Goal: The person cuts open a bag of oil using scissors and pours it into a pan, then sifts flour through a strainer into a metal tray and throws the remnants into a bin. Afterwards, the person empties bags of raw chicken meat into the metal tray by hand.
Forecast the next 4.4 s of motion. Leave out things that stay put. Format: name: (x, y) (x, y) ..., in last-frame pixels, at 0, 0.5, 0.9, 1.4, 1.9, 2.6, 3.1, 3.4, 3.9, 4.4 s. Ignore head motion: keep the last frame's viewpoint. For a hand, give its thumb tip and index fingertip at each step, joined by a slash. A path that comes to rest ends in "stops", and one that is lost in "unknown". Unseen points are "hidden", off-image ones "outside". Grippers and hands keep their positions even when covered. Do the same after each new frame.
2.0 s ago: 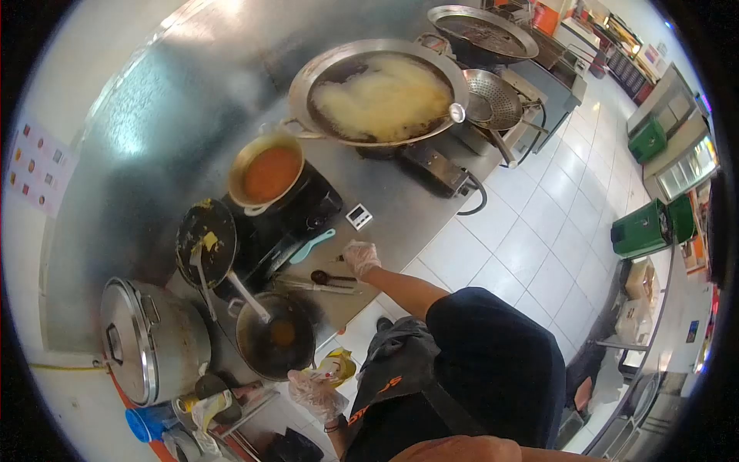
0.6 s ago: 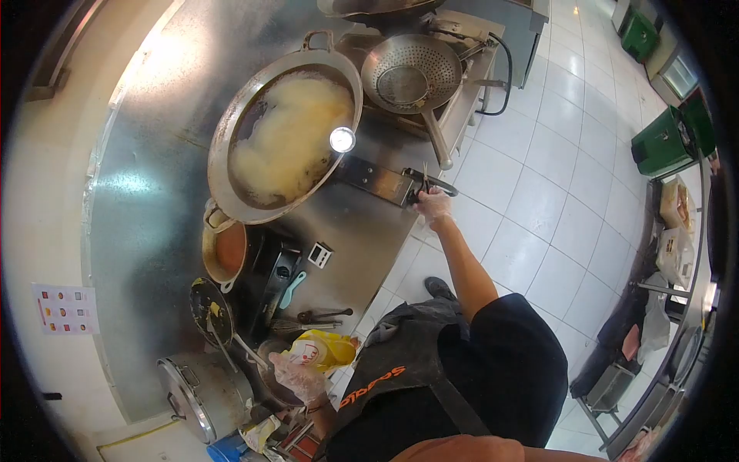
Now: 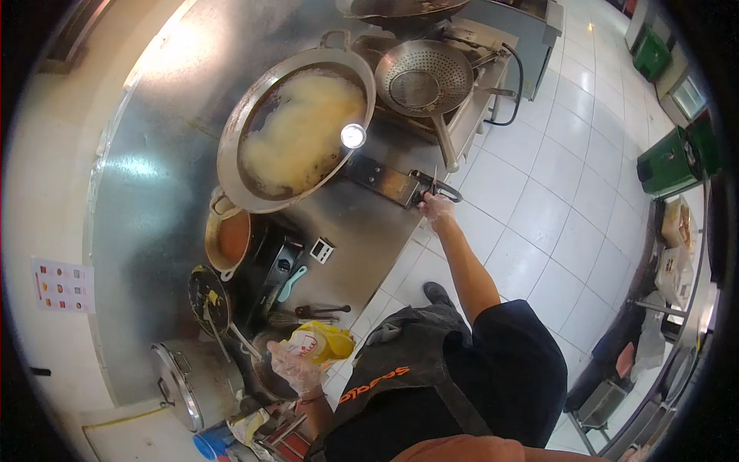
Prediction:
yellow cooking oil pouch: (320, 343) (310, 350) (313, 353) (324, 362) (364, 361) (289, 356) (264, 358) (264, 353) (277, 344) (269, 357)
small scissors: (434, 186) (434, 191) (432, 203) (428, 222) (423, 248) (304, 336) (286, 346) (278, 352) (297, 331) (361, 278)
left hand: (283, 346)/(282, 342) (272, 353)/(279, 350) (268, 358)/(286, 355) (291, 368)/(299, 368) (340, 367)/(326, 367) (247, 356)/(268, 348) (230, 350)/(252, 344) (234, 344)/(255, 339) (253, 341)/(268, 332) (246, 364)/(258, 357)
right hand: (425, 193)/(431, 194) (425, 195)/(427, 196) (427, 193)/(432, 191) (422, 202)/(425, 192) (430, 264)/(434, 250) (335, 333)/(321, 314) (310, 344)/(305, 336) (299, 351)/(299, 343) (313, 329)/(320, 322) (366, 279)/(371, 267)

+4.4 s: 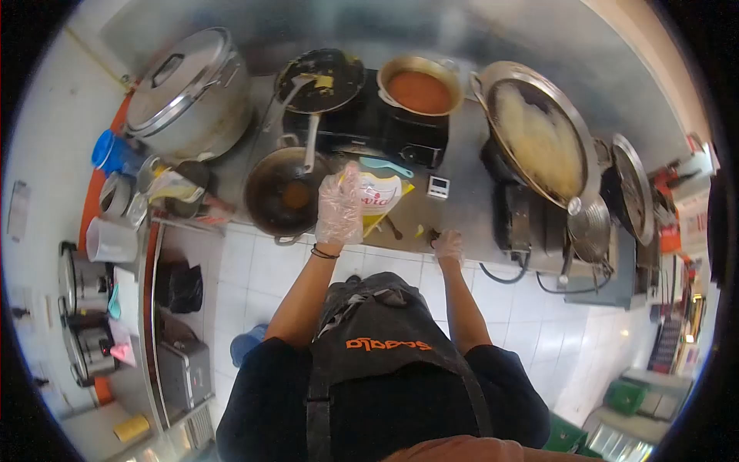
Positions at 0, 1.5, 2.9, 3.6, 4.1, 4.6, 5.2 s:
yellow cooking oil pouch: (378, 199) (271, 90) (268, 91) (275, 84) (280, 79) (278, 76) (280, 88)
left hand: (353, 173)/(358, 182) (288, 56)/(282, 35) (290, 41)/(282, 42) (297, 31)/(289, 45) (307, 21)/(304, 41) (277, 16)/(284, 35) (293, 32)/(285, 48)
right hand: (431, 240)/(442, 239) (283, 84)/(279, 115) (288, 89)/(265, 108) (294, 96)/(269, 110) (293, 100)/(271, 111) (294, 97)/(279, 100) (288, 106)/(273, 107)

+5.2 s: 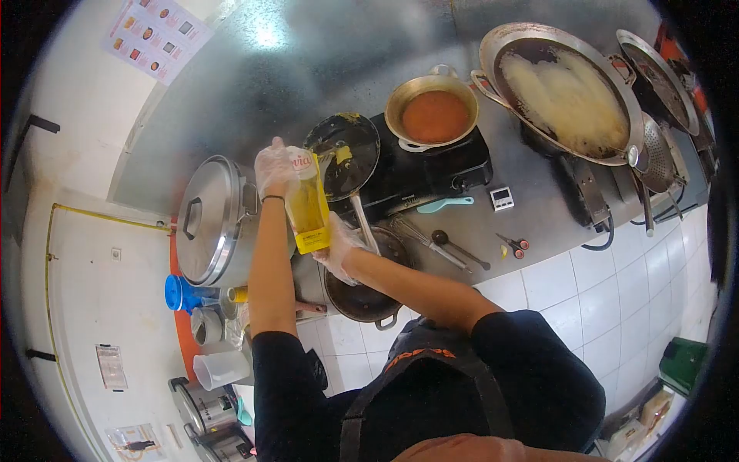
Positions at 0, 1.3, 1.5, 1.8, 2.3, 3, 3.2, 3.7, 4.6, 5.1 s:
yellow cooking oil pouch: (306, 200) (300, 157) (292, 150) (269, 176) (283, 290) (309, 277) (305, 281) (290, 300) hidden hidden
left hand: (282, 140)/(285, 157) (262, 132)/(265, 142) (233, 138)/(256, 141) (188, 189)/(214, 192) (238, 294)/(244, 296) (281, 286)/(286, 284) (277, 294)/(282, 292) (312, 346)/(262, 352) outside outside
right hand: (324, 213)/(311, 222) (346, 208)/(331, 221) (373, 213)/(348, 230) (483, 217)/(454, 226) (502, 222)/(470, 228) (477, 292)/(450, 285) (494, 307)/(471, 294) (549, 436)/(555, 421) outside outside

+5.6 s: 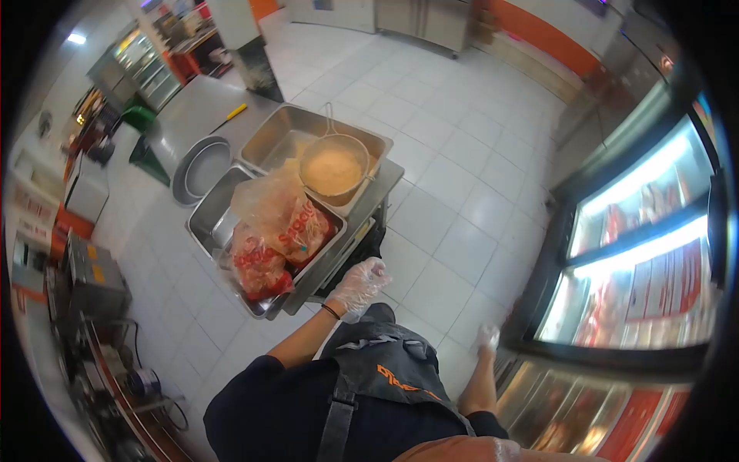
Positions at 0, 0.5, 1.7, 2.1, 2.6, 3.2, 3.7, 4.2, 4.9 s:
round mesh strainer: (334, 165) (334, 165) (334, 161) (327, 156) (306, 139) (311, 153) (312, 151) (315, 142) (315, 149)
left hand: (390, 280)/(383, 271) (405, 154)/(401, 156) (305, 149)/(297, 155) (355, 147)/(355, 163) (346, 139)/(323, 138) (334, 129)/(337, 165) (338, 142)/(342, 174) (340, 132)/(346, 170) (348, 136)/(353, 174)
right hand: (476, 333)/(482, 326) (404, 145)/(406, 136) (335, 130)/(332, 131) (334, 124)/(331, 127) (327, 116)/(333, 121) (337, 127)/(335, 127) (338, 121)/(333, 128) (333, 114)/(337, 117) (336, 120)/(336, 124)

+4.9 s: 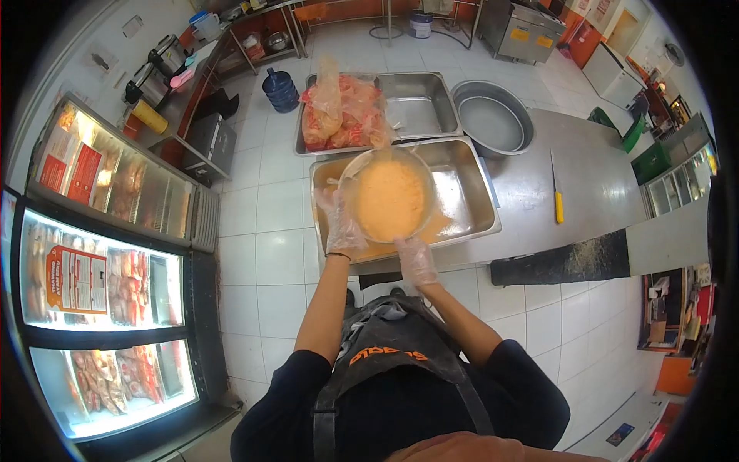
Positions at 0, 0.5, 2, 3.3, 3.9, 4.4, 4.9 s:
round mesh strainer: (387, 195) (392, 190) (412, 184) (401, 192) (398, 195) (391, 196) (386, 196)
left hand: (330, 196)/(318, 191) (336, 191)/(326, 188) (336, 194)/(333, 185) (346, 192)/(347, 188) (341, 192)/(339, 184) (330, 192)/(339, 184) (327, 192)/(325, 183)
right hand: (398, 239)/(400, 244) (392, 238)/(401, 240) (407, 228)/(403, 234) (395, 247)/(397, 247) (402, 251)/(401, 248) (391, 252)/(391, 251) (384, 253)/(387, 249)

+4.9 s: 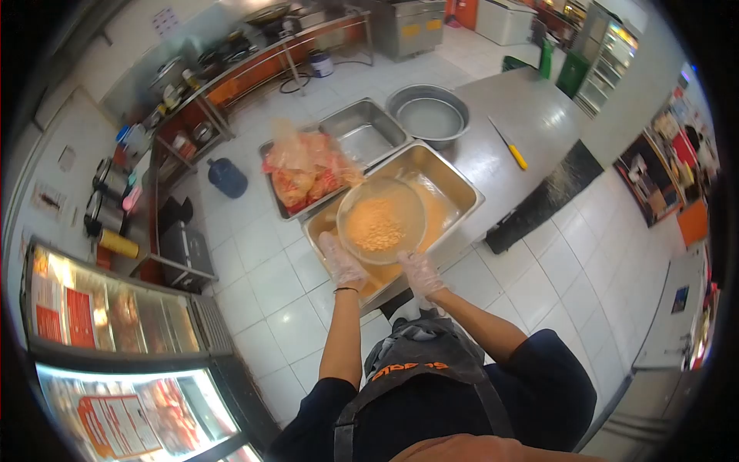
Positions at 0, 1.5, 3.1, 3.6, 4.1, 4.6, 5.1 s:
round mesh strainer: (381, 219) (575, 245) hidden hidden (529, 54) (544, 72) (611, 220)
left hand: (334, 237)/(323, 233) (506, 214)/(481, 210) unknown
right hand: (403, 267)/(403, 263) (586, 274)/(578, 278) unknown

